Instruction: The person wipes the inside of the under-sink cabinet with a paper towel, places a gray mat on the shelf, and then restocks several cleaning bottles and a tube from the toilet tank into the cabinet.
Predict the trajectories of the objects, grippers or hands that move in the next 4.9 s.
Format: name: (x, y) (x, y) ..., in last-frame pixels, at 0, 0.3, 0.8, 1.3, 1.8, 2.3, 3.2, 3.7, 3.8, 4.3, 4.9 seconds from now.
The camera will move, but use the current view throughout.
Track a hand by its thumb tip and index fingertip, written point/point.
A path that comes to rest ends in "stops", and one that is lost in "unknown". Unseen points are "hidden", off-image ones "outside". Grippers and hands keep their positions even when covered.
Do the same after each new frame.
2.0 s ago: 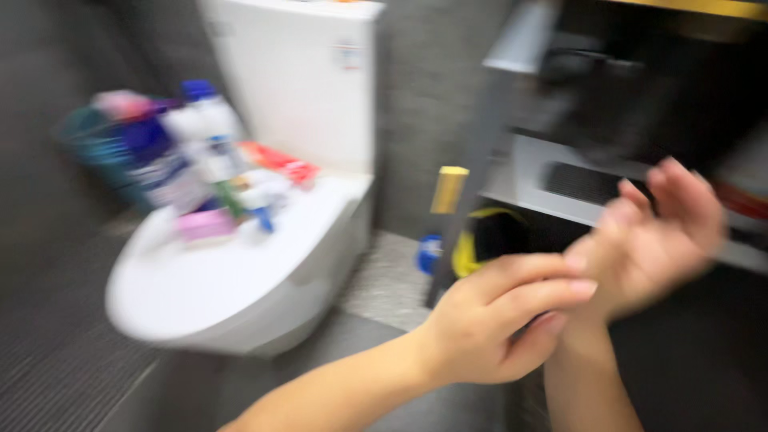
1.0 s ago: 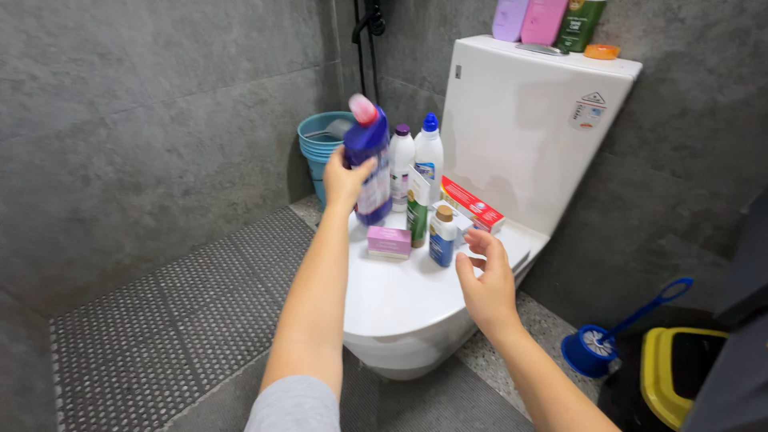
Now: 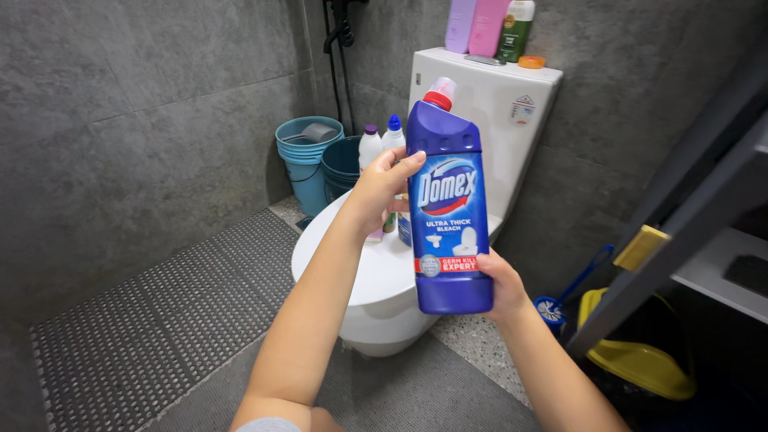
blue Domex bleach bottle: (448, 204) (583, 214) outside outside outside (767, 166) outside outside stops
white bottle with blue cap: (394, 137) (394, 137) (394, 137) (394, 137) (394, 137) (394, 137) (394, 137) (394, 137) (394, 137) (394, 137) (391, 153)
left hand: (419, 155)/(416, 150) (514, 145)/(519, 127) outside outside outside outside outside outside outside (447, 153)/(446, 145) (399, 128)/(379, 108)
right hand: (480, 257)/(445, 235) (580, 303)/(530, 254) outside (706, 212)/(739, 197) (671, 210)/(721, 194) (669, 213)/(717, 196) (680, 212)/(731, 190) (702, 218)/outside (723, 220)/outside (569, 235)/(617, 211) (432, 191)/(446, 170)

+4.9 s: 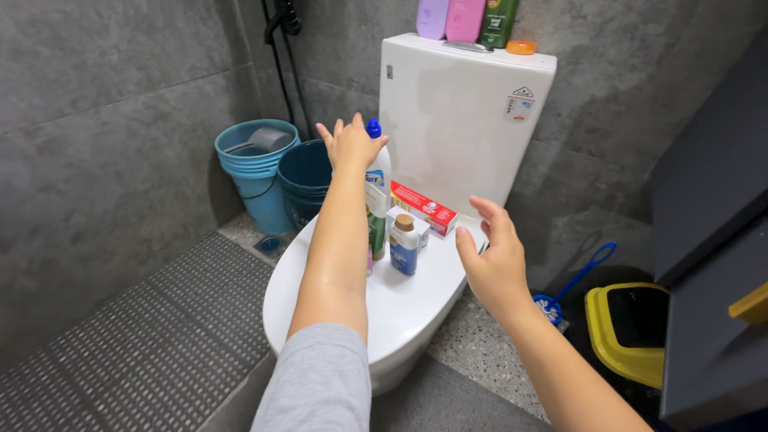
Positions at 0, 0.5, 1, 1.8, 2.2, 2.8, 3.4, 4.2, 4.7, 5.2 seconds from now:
white bottle with blue cap: (377, 168) (383, 140) (475, 164) (729, 321) outside outside outside outside stops
left hand: (386, 139)/(358, 116) (395, 98)/(383, 91) (494, 69)/(467, 73) outside outside outside outside outside (355, 183)/(355, 154) (387, 206)/(382, 172)
right hand: (462, 230)/(475, 200) (466, 241)/(477, 216) (462, 208)/(509, 158) outside outside outside outside outside (521, 283)/(540, 248) (459, 283)/(467, 257)

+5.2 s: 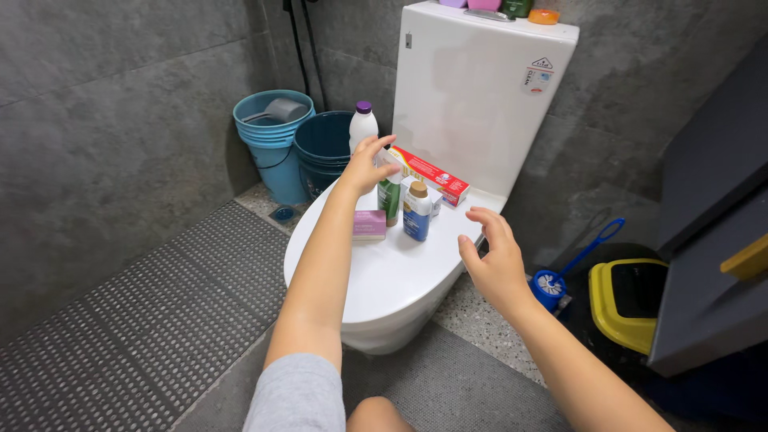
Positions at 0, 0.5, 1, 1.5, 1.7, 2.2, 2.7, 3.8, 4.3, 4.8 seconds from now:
green and white tube: (389, 192) (406, 93) outside outside outside outside outside stops
white Kingrox bottle with purple cap: (364, 134) (364, 134) (364, 134) (364, 134) (364, 134) (364, 134) (364, 134) (364, 134) (347, 127) (469, 119)
left hand: (397, 171)/(394, 138) (391, 39)/(394, 36) outside outside outside outside outside (365, 136)/(319, 114) (367, 126)/(335, 114) (442, 62)/(487, 72)
right hand: (462, 238)/(471, 214) (482, 211)/(492, 180) (736, 253)/outside outside outside outside outside (460, 226)/(473, 192) (457, 256)/(466, 225) (505, 220)/(529, 179)

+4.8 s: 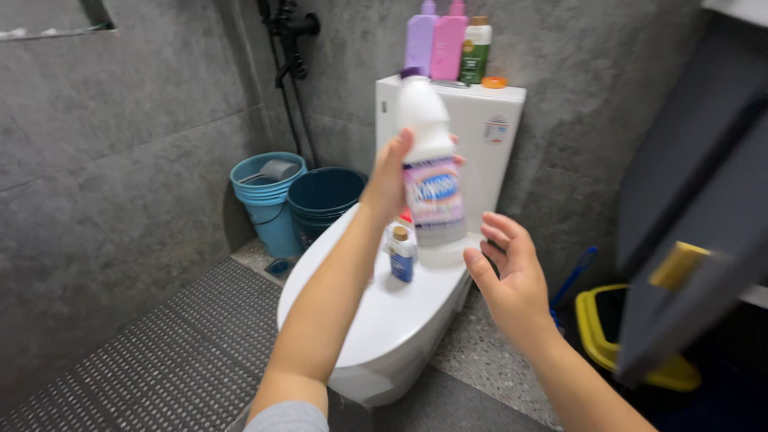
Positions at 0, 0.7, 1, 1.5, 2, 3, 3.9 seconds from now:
white Kingrox bottle with purple cap: (431, 172) outside outside outside outside outside outside
left hand: (404, 129)/(444, 133) outside outside outside outside outside outside
right hand: (470, 255)/(489, 218) outside outside outside outside outside outside

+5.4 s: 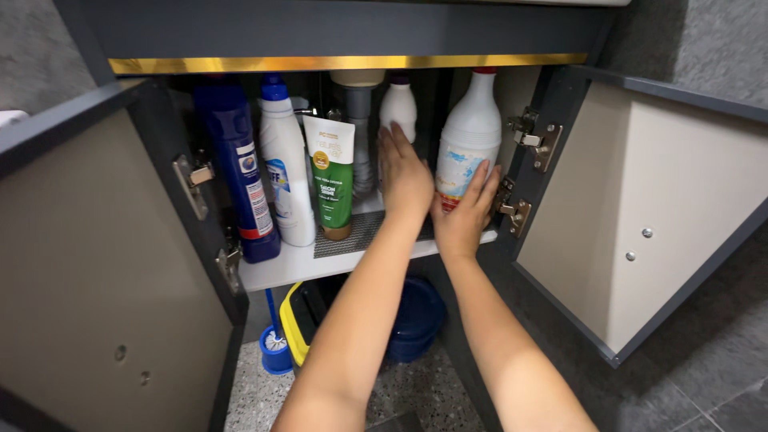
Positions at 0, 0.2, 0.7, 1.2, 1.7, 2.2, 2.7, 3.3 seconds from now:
white Kingrox bottle with purple cap: (398, 126) (394, 123) (424, 136) (418, 142) (419, 158) stops
left hand: (423, 161)/(390, 120) (414, 152)/(372, 119) (431, 157)/(404, 120) (436, 156)/(399, 122) (427, 237)/(398, 192) (422, 235)/(396, 200) (423, 224)/(396, 201) (420, 221)/(395, 207)
right hand: (433, 196)/(489, 164) (436, 197)/(489, 162) (436, 196)/(487, 164) (437, 193)/(483, 160) (440, 195)/(470, 159) (435, 190)/(480, 150) (444, 153)/(495, 108) (443, 157)/(489, 108)

